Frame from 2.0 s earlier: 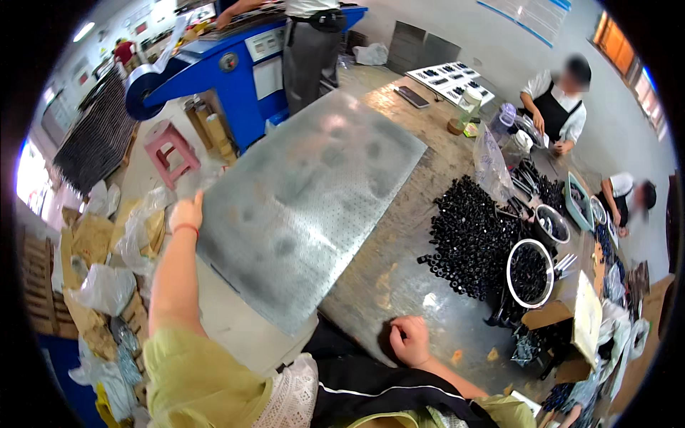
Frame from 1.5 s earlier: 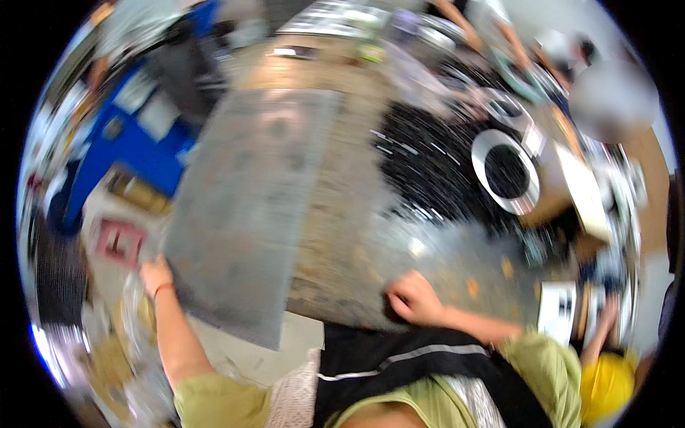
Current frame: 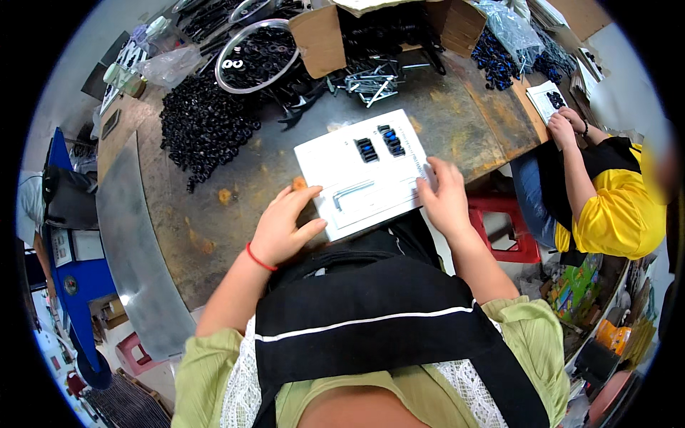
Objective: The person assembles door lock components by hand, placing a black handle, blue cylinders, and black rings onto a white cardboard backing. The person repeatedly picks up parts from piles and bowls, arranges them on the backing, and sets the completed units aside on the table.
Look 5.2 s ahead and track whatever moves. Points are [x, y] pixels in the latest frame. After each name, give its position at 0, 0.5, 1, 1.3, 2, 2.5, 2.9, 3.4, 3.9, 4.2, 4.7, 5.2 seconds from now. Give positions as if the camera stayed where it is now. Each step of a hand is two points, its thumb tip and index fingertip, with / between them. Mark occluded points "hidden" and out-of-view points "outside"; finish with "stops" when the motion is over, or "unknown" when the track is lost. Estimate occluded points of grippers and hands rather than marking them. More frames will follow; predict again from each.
white cardboard backing card: [364, 173] [281, 196] stops
pair of black flat handles: hidden hidden hidden hidden [279, 152] [255, 220] [275, 226] [290, 257] [292, 219] stops
left hand: [322, 223]/[318, 191] [231, 241]/[227, 220] [209, 220]/[203, 214] [210, 221]/[204, 215] [284, 190]/[295, 167] [256, 208]/[267, 192] [241, 207]/[297, 217] [298, 260]/[326, 250] [257, 241]/[257, 227] [246, 235]/[238, 218] [224, 212]/[219, 206] [224, 212]/[221, 206]
right hand: [420, 181]/[429, 162] [341, 198]/[341, 177] [386, 61]/[389, 54] [383, 64]/[386, 57] [329, 141]/[322, 137] [301, 234]/[292, 212] [321, 189]/[311, 184] [310, 229]/[296, 221] [322, 216]/[308, 201] [320, 215]/[306, 199] [291, 90]/[286, 81] [288, 59]/[291, 57]

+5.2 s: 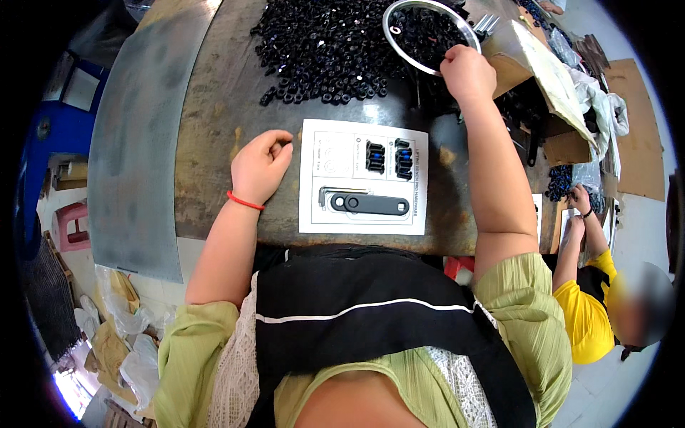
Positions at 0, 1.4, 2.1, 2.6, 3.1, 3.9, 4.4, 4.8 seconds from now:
bunch of black rings: hidden [350, 138] [343, 150] [337, 153] [337, 153] [337, 153] [338, 169] [331, 170]
pair of black rings: hidden hidden hidden hidden [432, 54] [337, 141] [333, 157] [332, 155]
left hand: [288, 150]/[286, 141] [332, 160]/[333, 145] [335, 153]/[332, 146] [325, 132]/[319, 123] [323, 130]/[316, 123] [329, 149]/[325, 146] [331, 168]/[330, 158] [329, 161]/[330, 153]
right hand: [448, 63]/[449, 61] [357, 140]/[360, 139] [348, 154]/[351, 150] [435, 55]/[436, 50] [438, 55]/[445, 54] [352, 147]/[353, 143] [349, 169]/[350, 161] [348, 162]/[349, 157]

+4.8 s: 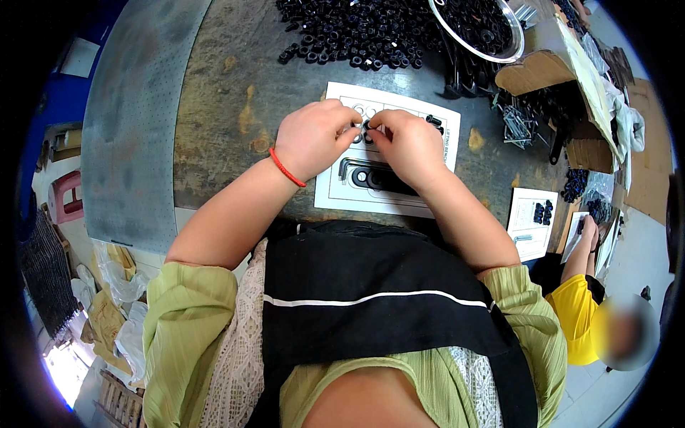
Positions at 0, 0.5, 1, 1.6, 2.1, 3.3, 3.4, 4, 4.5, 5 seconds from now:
white cardboard backing card: [385, 152] [385, 152] [388, 153] [384, 156] [361, 152] [305, 70] [302, 61] outside outside outside
left hand: [353, 129]/[355, 121] [342, 111]/[343, 100] [340, 183]/[323, 130] [305, 164]/[295, 138] [287, 174]/[266, 158] [305, 125]/[250, 113] [302, 115]/[248, 106] [273, 16]/[224, 21] unknown
right hand: [374, 133]/[375, 127] [374, 121]/[375, 116] [444, 190]/[459, 160] [446, 198]/[435, 149] [415, 152]/[390, 117] [411, 130]/[405, 112] [412, 135]/[406, 117] [411, 137]/[405, 125] [412, 141]/[406, 129] [412, 140]/[407, 130]

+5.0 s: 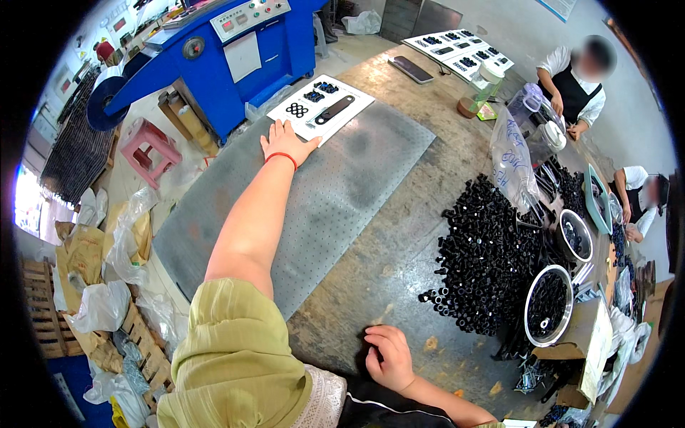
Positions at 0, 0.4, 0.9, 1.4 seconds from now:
white cardboard backing card: [321, 110] [192, 89] stops
left hand: [319, 141]/[284, 120] [343, 135]/[318, 106] outside outside
right hand: [372, 349]/[369, 338] [360, 343]/[358, 332] outside outside

